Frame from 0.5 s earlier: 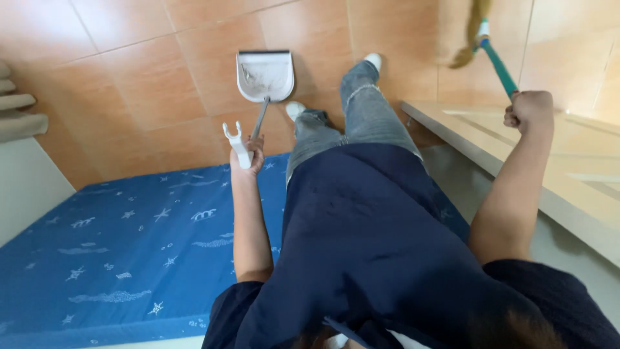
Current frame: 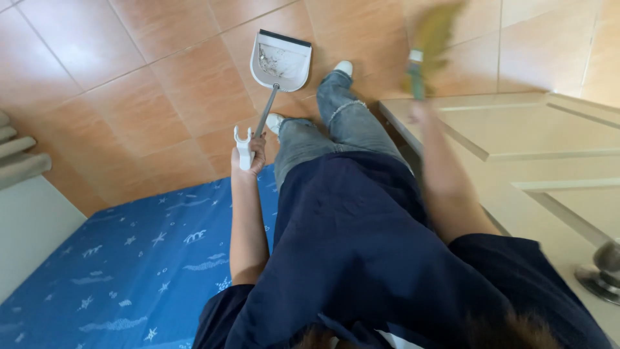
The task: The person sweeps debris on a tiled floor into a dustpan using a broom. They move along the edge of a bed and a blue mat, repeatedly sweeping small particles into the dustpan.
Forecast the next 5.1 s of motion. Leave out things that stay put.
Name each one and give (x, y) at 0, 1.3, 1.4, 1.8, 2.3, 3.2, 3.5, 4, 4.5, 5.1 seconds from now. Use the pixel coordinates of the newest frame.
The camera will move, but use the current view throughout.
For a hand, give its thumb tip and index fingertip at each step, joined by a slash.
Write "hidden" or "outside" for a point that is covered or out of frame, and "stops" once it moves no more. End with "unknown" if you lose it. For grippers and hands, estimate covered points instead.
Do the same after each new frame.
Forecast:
white long-handled dustpan: (280, 66) (272, 81) (271, 81) (271, 71) (243, 85) (201, 125) (199, 131) (204, 128) (191, 159) (190, 167)
straw broom with green handle: (416, 66) (323, 78) (313, 85) (415, 25) outside (219, 98) (260, 74) (382, 74) (206, 94) (164, 149)
left hand: (248, 134)/(263, 132) (232, 118)/(239, 118) (232, 120)/(247, 120) (236, 127)/(254, 125) (241, 158)/(255, 149) (198, 173)/(213, 164) (197, 177)/(212, 168) (195, 186)/(211, 177) (201, 209)/(211, 199) (197, 209)/(209, 199)
right hand: (409, 104)/(411, 103) (353, 127)/(351, 130) (365, 131)/(363, 135) (481, 111)/(478, 105) outside (293, 83)/(291, 71) (348, 118)/(344, 100) (405, 99)/(409, 103) (256, 124)/(255, 115) (234, 146)/(229, 132)

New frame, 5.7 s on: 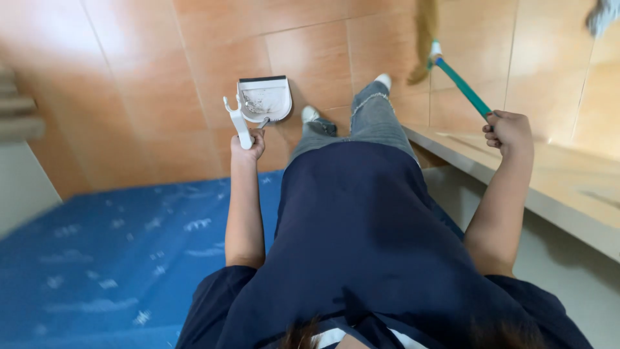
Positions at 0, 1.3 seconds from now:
white long-handled dustpan: (264, 103) outside
straw broom with green handle: (438, 60) outside
left hand: (247, 128)/(249, 129) (386, 16)/(394, 33)
right hand: (489, 118)/(485, 113) outside

